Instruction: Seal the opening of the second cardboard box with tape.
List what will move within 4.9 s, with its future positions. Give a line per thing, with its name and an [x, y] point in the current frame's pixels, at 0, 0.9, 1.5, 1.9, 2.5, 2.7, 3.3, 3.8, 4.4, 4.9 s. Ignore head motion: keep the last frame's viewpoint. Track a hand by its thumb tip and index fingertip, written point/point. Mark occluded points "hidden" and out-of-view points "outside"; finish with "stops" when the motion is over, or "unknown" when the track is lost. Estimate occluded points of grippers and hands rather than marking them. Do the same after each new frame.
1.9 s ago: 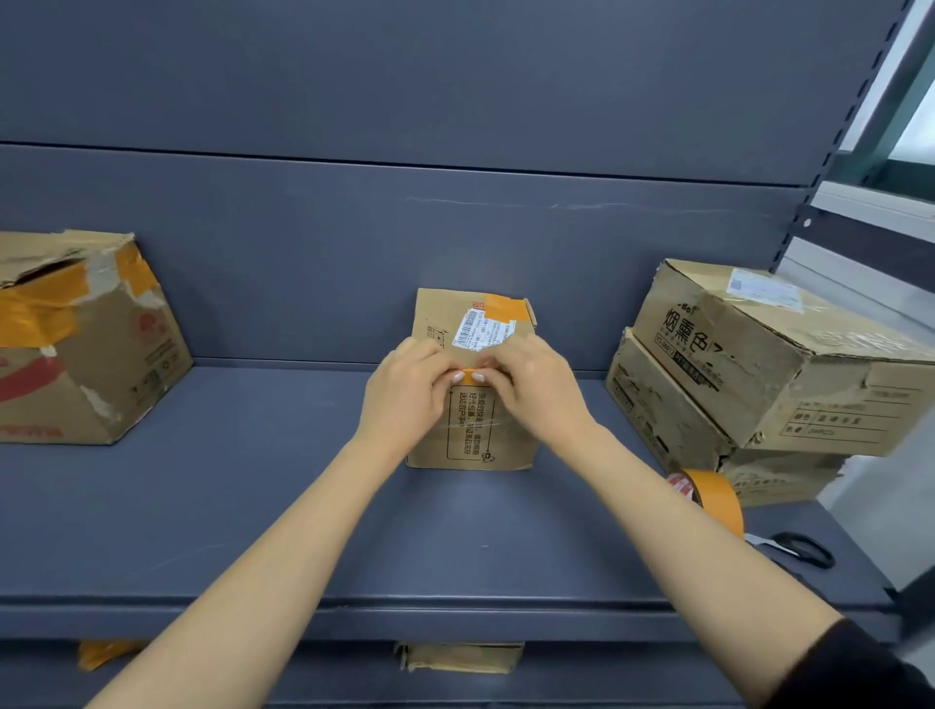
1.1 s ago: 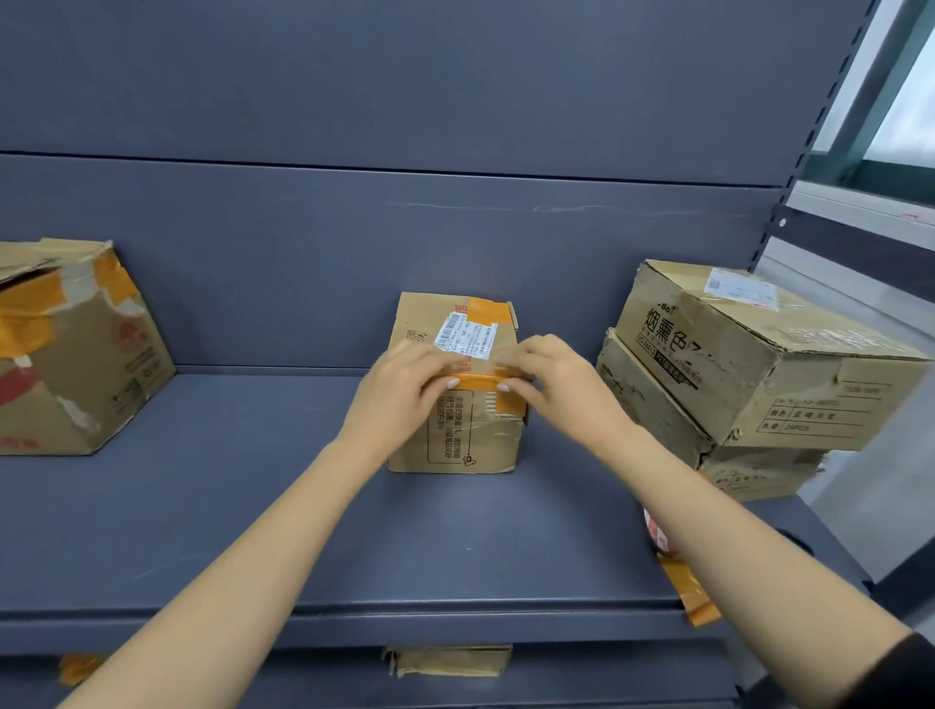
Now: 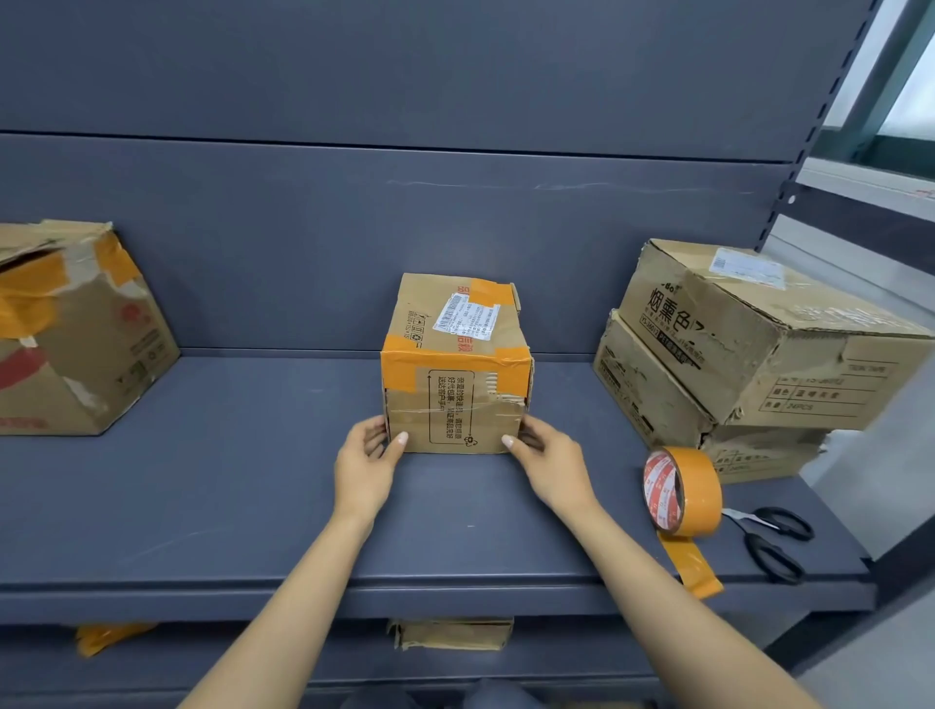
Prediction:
small cardboard box with red lettering and orange tape: [457, 365] [452, 383] [427, 381] [379, 363] [405, 396] [400, 387] [238, 216] [35, 186] [67, 206] [51, 200]
left hand: [404, 437]/[389, 419] [404, 358]/[374, 322] [464, 358]/[454, 317] [300, 338]/[278, 302] [311, 440]/[287, 403] [280, 427]/[259, 387] outside outside outside outside
right hand: [506, 438]/[507, 411] [520, 400]/[542, 348] [498, 459]/[533, 417] [432, 435]/[437, 406] [432, 434]/[463, 384] [406, 426]/[444, 372] [124, 272]/[172, 190] outside outside outside

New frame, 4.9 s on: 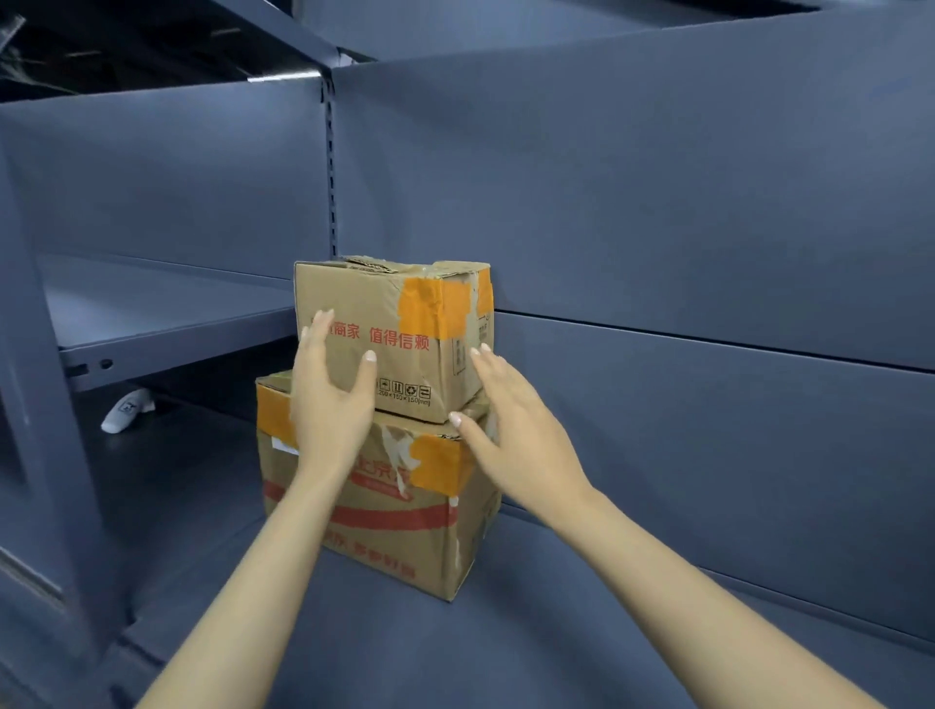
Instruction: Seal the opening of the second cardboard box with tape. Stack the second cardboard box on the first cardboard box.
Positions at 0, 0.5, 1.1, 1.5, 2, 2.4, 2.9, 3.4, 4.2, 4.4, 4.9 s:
left hand: [370, 351]/[330, 306] [693, 522]/[684, 448] outside outside unknown
right hand: [452, 408]/[472, 338] [750, 571]/[736, 477] outside unknown

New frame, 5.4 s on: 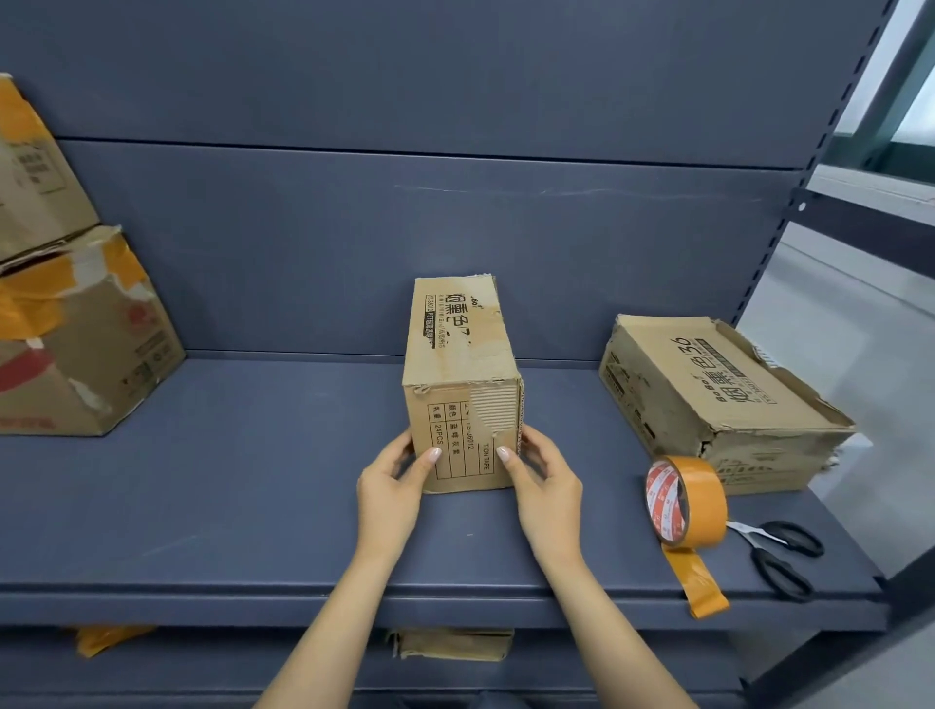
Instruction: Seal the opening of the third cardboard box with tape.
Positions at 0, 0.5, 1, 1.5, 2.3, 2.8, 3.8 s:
orange tape roll: [685, 501] [685, 501] [685, 501] [684, 496] [683, 496] [683, 496] [696, 459]
left hand: [433, 452]/[430, 425] [432, 452]/[418, 420] [576, 522]/[572, 489] [721, 527]/[698, 547] [715, 523]/[697, 536] [715, 521]/[695, 540] [707, 471]/[714, 464]
right hand: [502, 452]/[512, 424] [498, 465]/[522, 426] [698, 586]/[690, 564] [721, 583]/[721, 644] [707, 596]/[695, 620] [720, 630]/[707, 627] [738, 677]/[722, 663]

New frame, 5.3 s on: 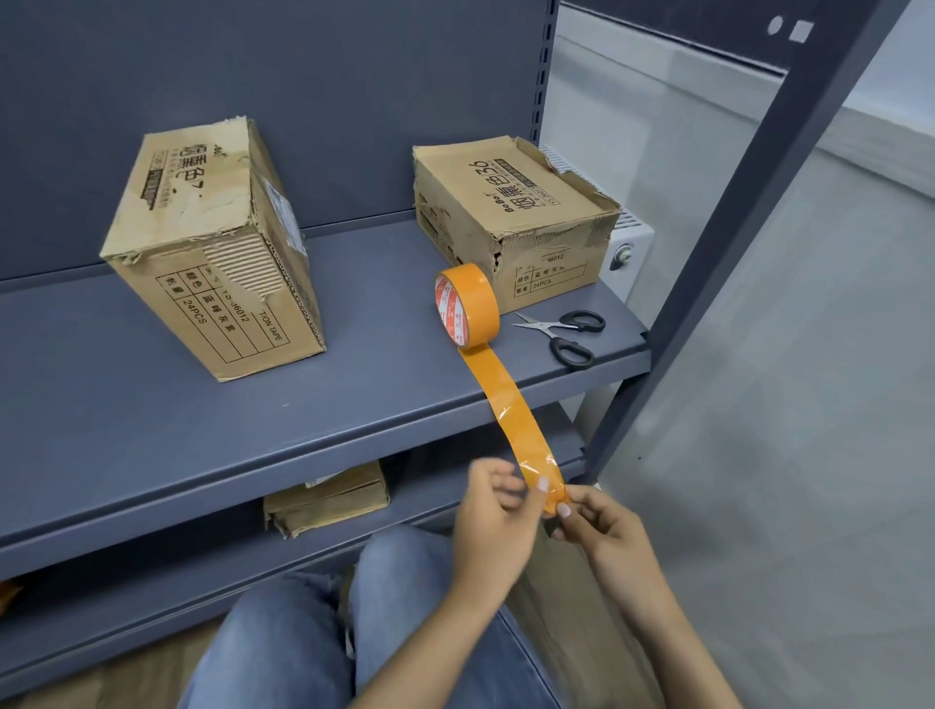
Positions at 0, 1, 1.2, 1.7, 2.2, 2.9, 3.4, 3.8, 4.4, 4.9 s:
black-handled scissors: [562, 333] [562, 333] [562, 333] [567, 337] [598, 410] [567, 420] [573, 427] [586, 437] [568, 333] [553, 316]
short strip of orange tape: hidden hidden hidden hidden hidden hidden hidden [545, 504] [523, 457] [460, 400]
left hand: [542, 481]/[519, 474] [541, 484]/[538, 490] [555, 492]/[550, 497] [555, 503]/[554, 510] [550, 508]/[549, 514] [547, 508]/[545, 513] [544, 512]/[542, 515] [555, 553]/[552, 560] [531, 501]/[527, 506] [471, 447]/[466, 451]
right hand: [558, 508]/[541, 499] [634, 502]/[619, 472] [621, 396]/[611, 376] [566, 351]/[582, 321] [606, 427]/[608, 406] [571, 418]/[579, 431] [583, 430]/[584, 440] [594, 444]/[595, 454] [573, 335]/[586, 312] [524, 297]/[526, 304]

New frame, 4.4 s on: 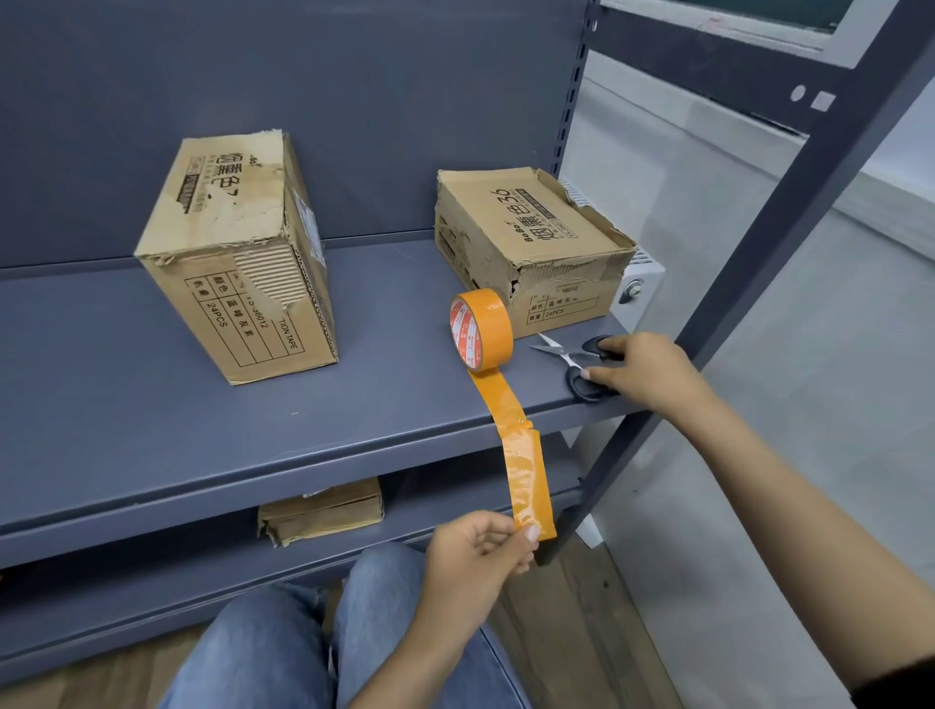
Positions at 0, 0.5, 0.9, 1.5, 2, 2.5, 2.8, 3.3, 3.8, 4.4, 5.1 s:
short strip of orange tape: [529, 485] [472, 423] [413, 382] [306, 274] [272, 248] [282, 261] stops
left hand: [534, 530]/[529, 535] [478, 471]/[474, 474] [423, 428]/[419, 433] [314, 321]/[318, 330] [277, 279]/[284, 294] [283, 291]/[286, 300] [289, 296]/[290, 306] [288, 291]/[291, 300] [288, 293]/[289, 302] [245, 229]/[249, 210] [264, 248]/[253, 214]
right hand: [584, 366]/[597, 345] [540, 327]/[541, 333] [403, 327]/[404, 322] [284, 209]/[283, 203] [250, 194]/[259, 191] [262, 209]/[267, 208] [238, 209]/[244, 210] [262, 242]/[260, 223] [270, 258]/[261, 221] [269, 290]/[260, 212] [278, 264]/[263, 211]

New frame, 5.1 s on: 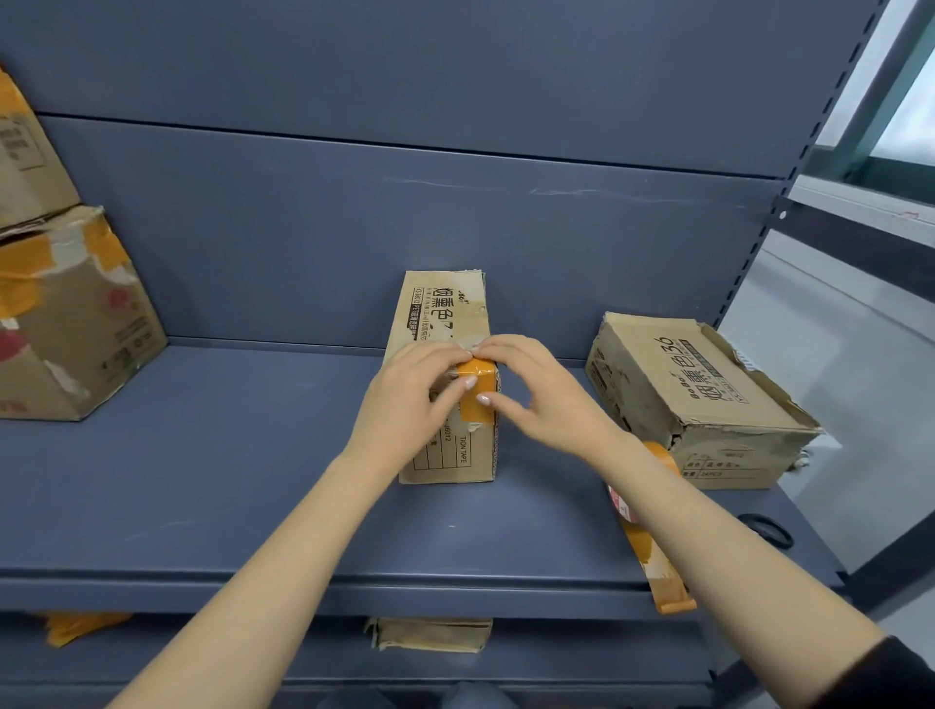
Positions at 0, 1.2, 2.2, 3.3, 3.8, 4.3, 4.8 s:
orange tape roll: [644, 479] [644, 479] [726, 539] [742, 521] [742, 512] [740, 526] [674, 496]
left hand: [473, 379]/[469, 348] [463, 378]/[463, 369] [559, 419]/[556, 370] [658, 497]/[637, 506] [644, 464]/[626, 483] [672, 497]/[659, 501] [624, 518]/[605, 512]
right hand: [478, 392]/[474, 346] [479, 380]/[475, 367] [651, 491]/[641, 457] [692, 608]/[680, 594] [719, 610]/[715, 604] outside outside

